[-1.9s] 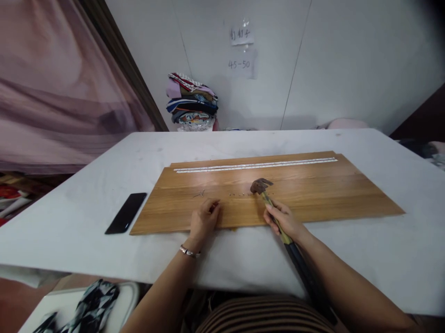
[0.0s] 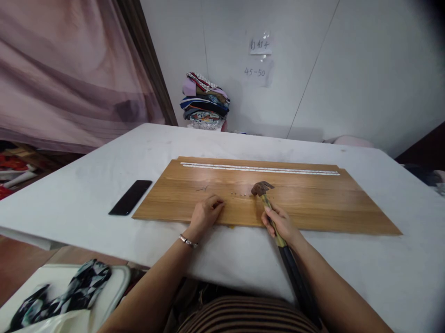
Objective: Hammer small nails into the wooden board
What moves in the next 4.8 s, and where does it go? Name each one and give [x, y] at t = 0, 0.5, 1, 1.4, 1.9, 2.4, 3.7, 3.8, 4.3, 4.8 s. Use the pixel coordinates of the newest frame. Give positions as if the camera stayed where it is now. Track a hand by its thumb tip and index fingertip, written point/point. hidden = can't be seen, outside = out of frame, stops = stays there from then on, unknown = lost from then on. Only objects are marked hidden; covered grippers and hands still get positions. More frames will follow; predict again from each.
left hand: [221, 204]/[223, 204] [221, 202]/[224, 202] [221, 203]/[224, 202] [220, 203]/[221, 205] [221, 202]/[223, 203] [219, 203]/[224, 201] [215, 199]/[218, 199] [212, 197]/[214, 198] [212, 209]/[215, 208] [218, 210]/[218, 213]

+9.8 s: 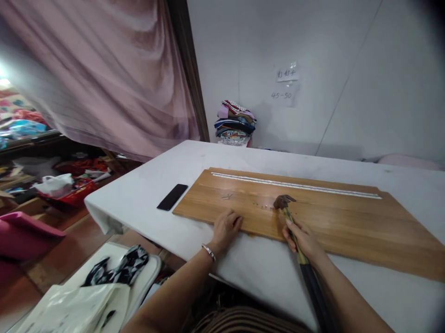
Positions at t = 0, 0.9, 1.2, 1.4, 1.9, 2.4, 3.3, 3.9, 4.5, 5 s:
left hand: [240, 218]/[240, 221] [240, 217]/[240, 220] [240, 217]/[240, 220] [240, 217]/[240, 220] [240, 217]/[240, 220] [240, 217]/[240, 221] [240, 216]/[240, 220] [227, 201]/[229, 200] [227, 196]/[228, 198] [229, 195]/[229, 197]

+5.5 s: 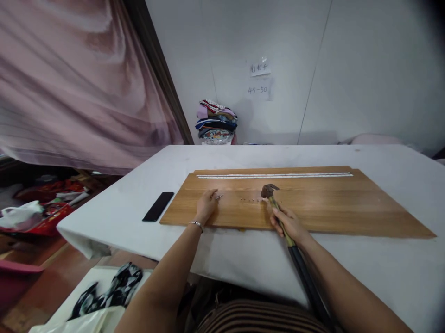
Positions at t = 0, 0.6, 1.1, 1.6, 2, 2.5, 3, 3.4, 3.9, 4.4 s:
claw hammer with black grip: [289, 240] [289, 241] [274, 241] [308, 249] [290, 242] stops

